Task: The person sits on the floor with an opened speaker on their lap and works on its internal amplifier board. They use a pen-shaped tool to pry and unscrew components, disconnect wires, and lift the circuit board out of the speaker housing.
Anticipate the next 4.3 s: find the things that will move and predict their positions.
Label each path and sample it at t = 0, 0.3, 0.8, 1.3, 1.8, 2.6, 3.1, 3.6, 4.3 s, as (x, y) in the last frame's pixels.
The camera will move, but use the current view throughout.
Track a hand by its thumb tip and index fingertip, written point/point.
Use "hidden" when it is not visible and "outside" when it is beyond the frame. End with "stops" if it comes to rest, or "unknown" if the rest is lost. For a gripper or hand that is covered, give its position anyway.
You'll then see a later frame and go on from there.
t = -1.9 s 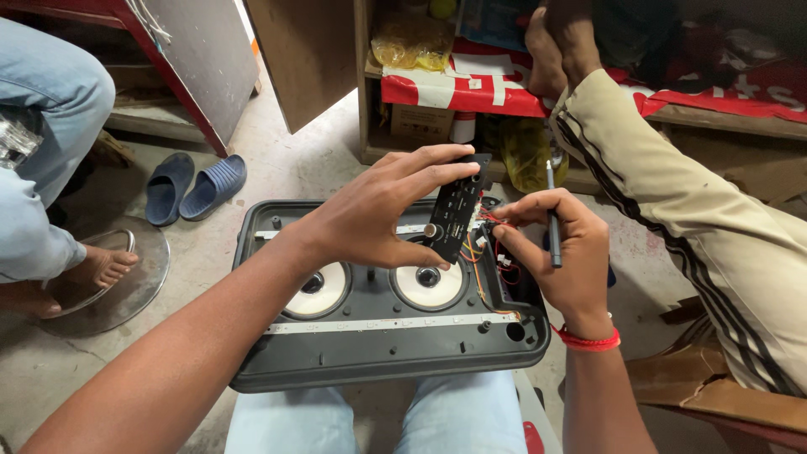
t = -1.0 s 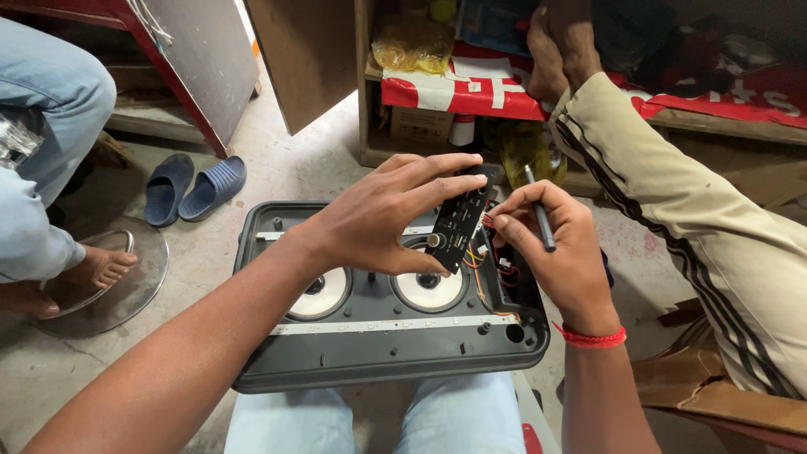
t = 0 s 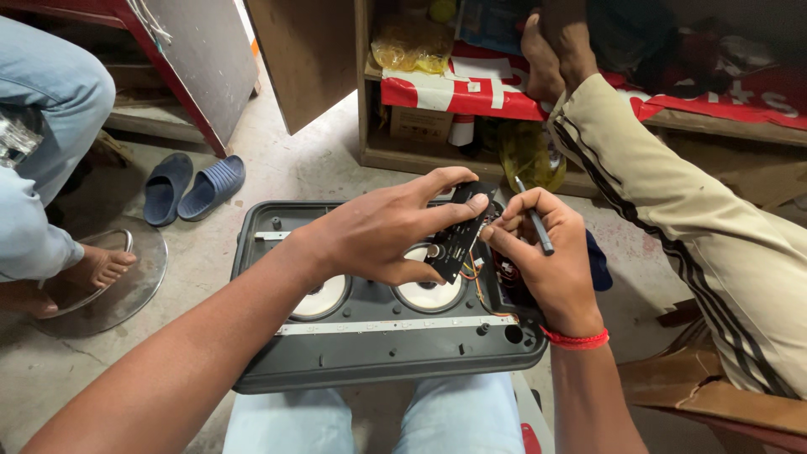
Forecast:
green circuit board with black control panel: (462, 232) (460, 231) (461, 233) (461, 233) (458, 225) (456, 214) stops
dark pen-shaped screwdriver: (535, 217) (534, 217) (537, 219) (539, 220) (548, 224) (550, 210) (572, 209) (592, 228) (572, 243)
left hand: (429, 279)/(485, 198) (429, 278)/(481, 196) (429, 278)/(481, 198) (430, 280)/(483, 197) (433, 279)/(481, 189) (435, 274)/(477, 174) stops
right hand: (485, 231)/(503, 218) (485, 233)/(503, 222) (487, 234)/(507, 223) (490, 235)/(511, 223) (497, 232)/(515, 224) (517, 218)/(517, 209) (532, 208)/(537, 203) (542, 237)/(558, 225) (514, 266)/(543, 248)

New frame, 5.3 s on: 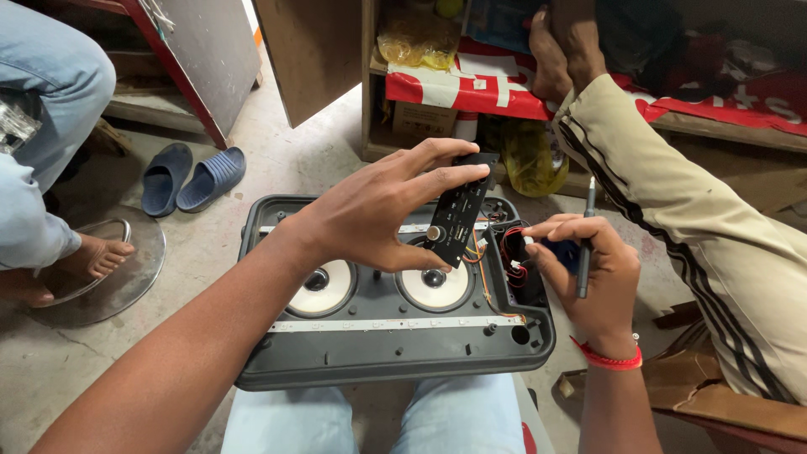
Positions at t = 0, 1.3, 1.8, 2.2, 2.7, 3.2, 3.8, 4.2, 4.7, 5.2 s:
green circuit board with black control panel: (462, 209) (460, 210) (460, 211) (460, 211) (460, 207) (462, 187) (461, 175) (456, 165) (476, 167) (471, 174)
dark pen-shaped screwdriver: (586, 238) (585, 253) (590, 251) (596, 252) (619, 247) (647, 242) (592, 224) (559, 224) (570, 191) (568, 186)
left hand: (440, 272)/(485, 167) (436, 271)/(483, 167) (438, 272)/(485, 168) (439, 272)/(483, 168) (439, 271)/(484, 156) (438, 259)/(466, 119) (423, 206)/(463, 124) (456, 194)/(457, 128) (450, 169)/(448, 136) (455, 187)/(430, 174)
right hand: (531, 245)/(556, 236) (548, 257)/(559, 248) (555, 251)/(563, 242) (557, 252)/(568, 244) (603, 243)/(590, 223) (679, 259)/(613, 222) (528, 217)/(556, 209) (454, 229)/(510, 203) (502, 177)/(529, 177) (515, 176)/(529, 167)

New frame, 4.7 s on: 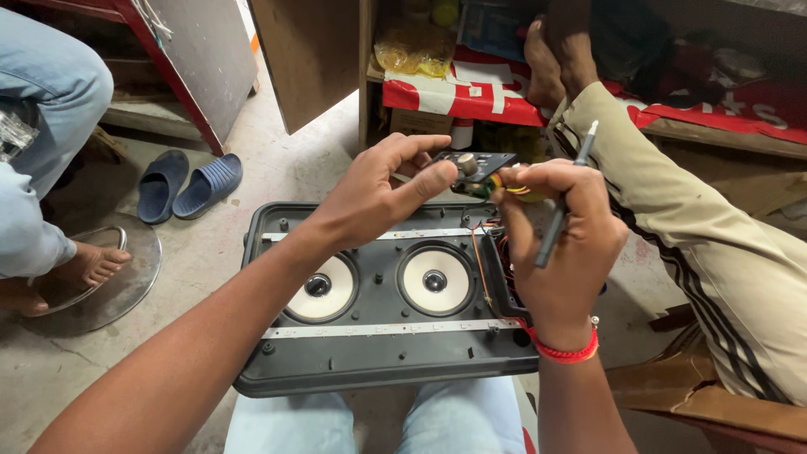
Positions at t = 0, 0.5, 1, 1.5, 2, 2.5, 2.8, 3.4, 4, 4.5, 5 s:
green circuit board with black control panel: (474, 173) (469, 179) (459, 199) (456, 196) (466, 195) (463, 193) (461, 191) (462, 194) stops
dark pen-shaped screwdriver: (566, 195) (564, 191) (550, 188) (537, 203) (551, 205) (554, 198) (574, 218) (517, 222) (517, 222) (514, 221) (527, 228)
left hand: (449, 175)/(446, 142) (453, 192)/(428, 179) (453, 192)/(433, 205) (452, 188)/(426, 202) (454, 232)/(435, 204) (455, 236)/(434, 208) (457, 229)/(444, 207) (459, 227)/(446, 208) (461, 233)/(466, 197) (459, 235)/(467, 191) (459, 233)/(462, 203)
right hand: (500, 182)/(526, 183) (512, 181)/(526, 172) (507, 183)/(516, 172) (480, 204)/(509, 208) (490, 202)/(521, 205) (495, 192)/(523, 190) (606, 199)/(581, 174) (505, 218)/(524, 220) (506, 217)/(525, 219) (508, 215)/(520, 218) (523, 218)/(536, 229)

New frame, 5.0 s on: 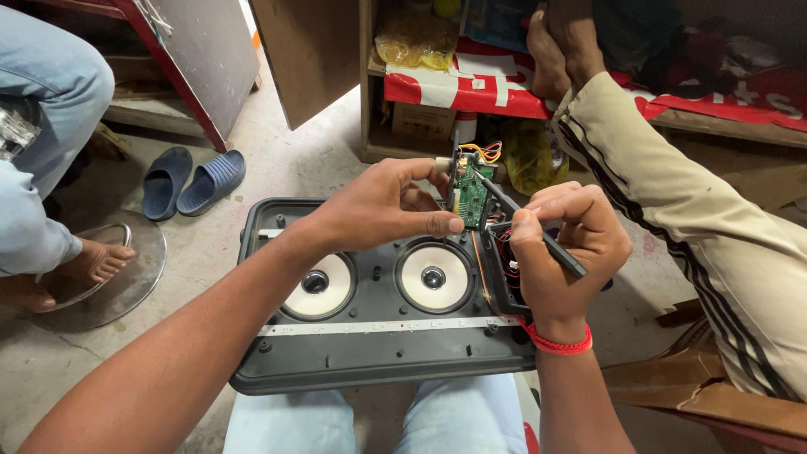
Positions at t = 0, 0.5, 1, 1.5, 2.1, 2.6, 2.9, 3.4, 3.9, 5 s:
dark pen-shaped screwdriver: (530, 223) (540, 222) (560, 204) (569, 200) (599, 190) (582, 187) (578, 182) (587, 178) (525, 189) (542, 186)
left hand: (460, 228)/(463, 199) (462, 223)/(459, 201) (458, 217)/(458, 205) (462, 233)/(470, 194) (447, 210)/(450, 159) (448, 198)/(455, 149) (449, 210)/(457, 154) (444, 193)/(450, 149) (443, 192)/(456, 162) (456, 193)/(456, 188)
right hand: (525, 213)/(538, 224) (542, 202)/(554, 218) (567, 193)/(574, 208) (547, 192)/(551, 187) (524, 189)/(548, 190) (482, 206)/(542, 165) (477, 210)/(532, 163) (483, 216)/(543, 160) (452, 257)/(511, 138) (445, 259)/(529, 137)

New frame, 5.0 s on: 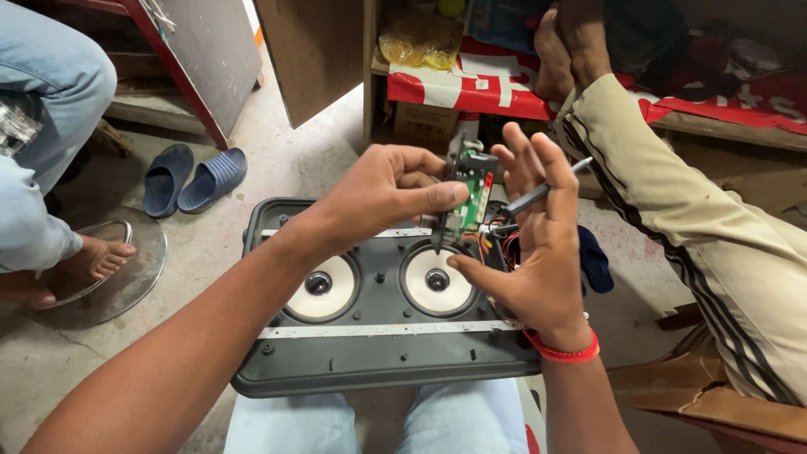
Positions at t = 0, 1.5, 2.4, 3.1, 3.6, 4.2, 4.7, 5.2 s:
green circuit board with black control panel: (465, 192) (457, 167) (465, 181) (478, 193) (474, 207) (475, 207) (480, 189) (479, 200)
dark pen-shaped screwdriver: (547, 187) (581, 204) (600, 205) (549, 194) (519, 198) (518, 198) (552, 198) (552, 203)
left hand: (460, 193)/(459, 188) (451, 175)/(446, 156) (451, 182)/(474, 182) (462, 207)/(469, 178) (473, 237)/(467, 200) (475, 235)/(470, 195) (464, 198)/(477, 177) (464, 201)/(484, 188)
right hand: (448, 259)/(535, 137) (482, 218)/(532, 196) (501, 226)/(555, 190) (482, 232)/(534, 153) (460, 241)/(488, 172) (466, 239)/(491, 175) (505, 212)/(524, 163) (496, 211)/(517, 177)

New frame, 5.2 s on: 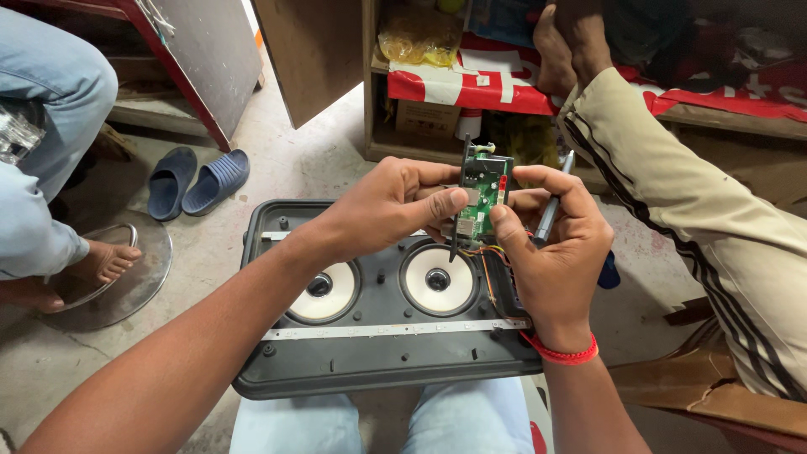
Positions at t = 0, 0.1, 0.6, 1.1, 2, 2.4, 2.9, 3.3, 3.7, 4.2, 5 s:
green circuit board with black control panel: (480, 197) (481, 198) (478, 198) (474, 192) (473, 195) (470, 197) (471, 198) (472, 199) (463, 185) (450, 184) (481, 194)
dark pen-shaped screwdriver: (555, 199) (555, 199) (549, 196) (595, 208) (538, 220) (543, 217) (562, 225) (553, 221) (570, 222) (563, 216) (565, 203)
left hand: (465, 199)/(485, 184) (465, 197)/(484, 188) (462, 185)/(478, 209) (460, 179)/(471, 192) (463, 182)/(463, 190) (464, 183)/(459, 193) (461, 180)/(460, 194) (461, 182)/(463, 196) (448, 174)/(465, 195) (440, 166)/(465, 191) (463, 206)/(481, 160)
right hand: (498, 208)/(518, 173) (497, 208)/(517, 175) (499, 202)/(513, 171) (636, 223)/(583, 160) (519, 206)/(521, 193) (521, 203)/(523, 193) (542, 205)/(546, 206) (529, 204)/(533, 203) (556, 202)/(567, 193) (548, 201)/(551, 199) (507, 199)/(534, 175)

